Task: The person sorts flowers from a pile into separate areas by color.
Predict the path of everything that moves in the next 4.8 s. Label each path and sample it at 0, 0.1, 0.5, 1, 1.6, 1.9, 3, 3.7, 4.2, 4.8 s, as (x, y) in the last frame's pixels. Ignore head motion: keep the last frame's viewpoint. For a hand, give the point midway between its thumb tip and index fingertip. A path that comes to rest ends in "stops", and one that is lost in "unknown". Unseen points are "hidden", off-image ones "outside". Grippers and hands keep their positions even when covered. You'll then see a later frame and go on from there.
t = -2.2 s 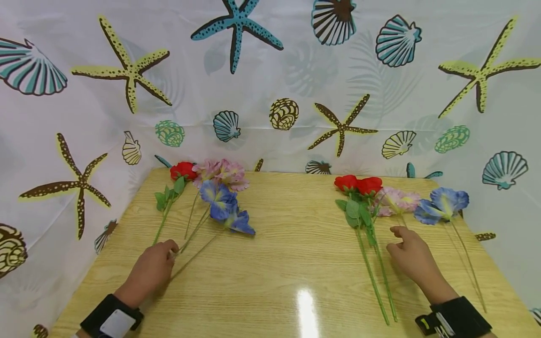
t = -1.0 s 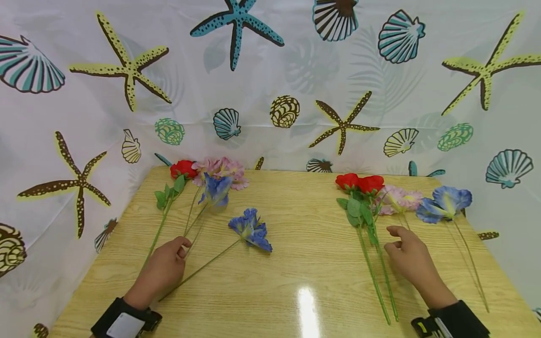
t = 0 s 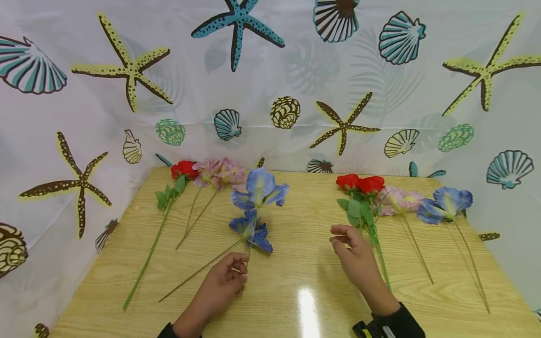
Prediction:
blue artificial flower: (259, 195) (266, 196) (302, 206) (306, 209) (322, 208) (342, 204) (458, 202) (463, 211) stops
blue artificial flower: (250, 233) (250, 233) (250, 233) (250, 233) (250, 233) (250, 233) (250, 233) (236, 217) (241, 202) (257, 191)
left hand: (251, 262) (258, 264) (280, 279) (287, 285) (266, 269) (245, 258) (220, 254) (222, 250) (240, 243) (259, 242)
right hand: (330, 231) (320, 231) (292, 239) (292, 244) (313, 240) (336, 236) (466, 227) (469, 234) (450, 227) (398, 217)

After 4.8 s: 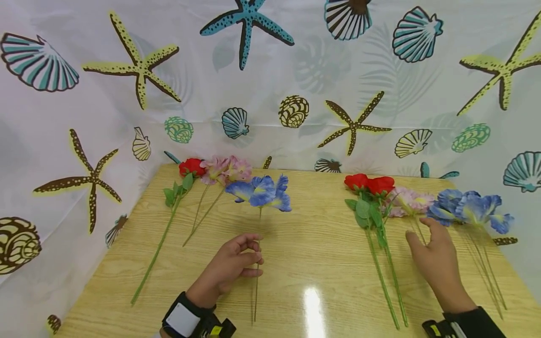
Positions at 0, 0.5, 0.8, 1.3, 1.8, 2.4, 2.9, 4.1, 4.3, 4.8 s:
blue artificial flower: (260, 195) (270, 184) (277, 172) (285, 169) (298, 174) (335, 167) (439, 155) (474, 189) (479, 194) (479, 194)
left hand: (265, 242) (278, 234) (286, 224) (293, 220) (287, 216) (243, 208) (222, 211) (219, 218) (219, 218) (220, 214)
right hand: (408, 221) (334, 234) (298, 246) (287, 251) (300, 249) (338, 237) (435, 227) unknown

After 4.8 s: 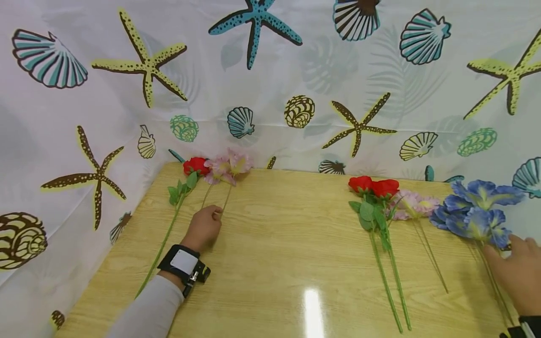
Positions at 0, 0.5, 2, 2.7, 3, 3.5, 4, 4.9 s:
pink artificial flower: (237, 166) (257, 159) (318, 165) (389, 163) (437, 176) (447, 191) (443, 198) (444, 199)
pink artificial flower: (217, 172) (217, 172) (217, 172) (217, 172) (217, 172) (221, 171) (221, 172) (242, 169)
left hand: (224, 213) (251, 218) (311, 242) (262, 222) (223, 215) (210, 218) (204, 221) (229, 222)
right hand: (497, 238) (445, 222) (312, 206) (375, 204) (423, 213) (444, 226) (440, 230) (440, 222)

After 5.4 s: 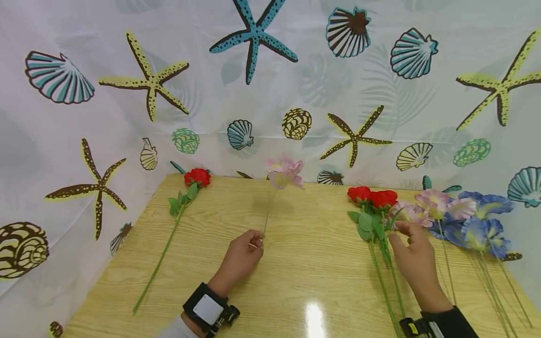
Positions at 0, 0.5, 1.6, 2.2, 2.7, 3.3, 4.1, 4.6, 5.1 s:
pink artificial flower: (283, 175) (299, 176) (336, 199) (379, 197) (453, 193) (434, 201) (439, 197) stops
red artificial rose: (188, 196) (188, 196) (188, 196) (188, 196) (188, 196) (190, 197) (204, 196) (209, 190) (230, 179)
left hand: (265, 238) (284, 250) (309, 279) (243, 228) (188, 237) (184, 251) (186, 248) (197, 244) (227, 239)
right hand: (389, 222) (346, 218) (318, 229) (367, 225) (443, 223) (436, 232) (440, 228) (444, 228) (422, 225)

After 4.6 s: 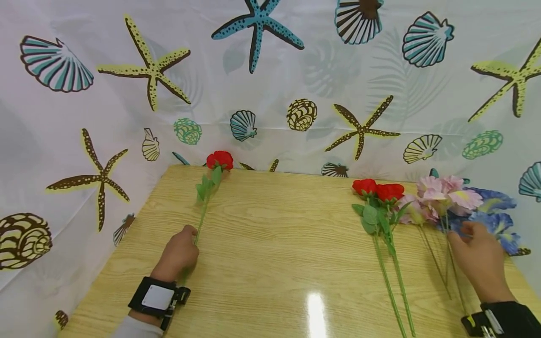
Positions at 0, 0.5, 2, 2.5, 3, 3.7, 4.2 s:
red artificial rose: (211, 182) (233, 172) (310, 179) (320, 177) (363, 182) (388, 196) (388, 196)
left hand: (200, 236) (230, 232) (299, 256) (299, 249) (242, 235) (228, 236) (233, 230)
right hand: (451, 223) (428, 220) (304, 217) (316, 215) (361, 213) (391, 224) (388, 222)

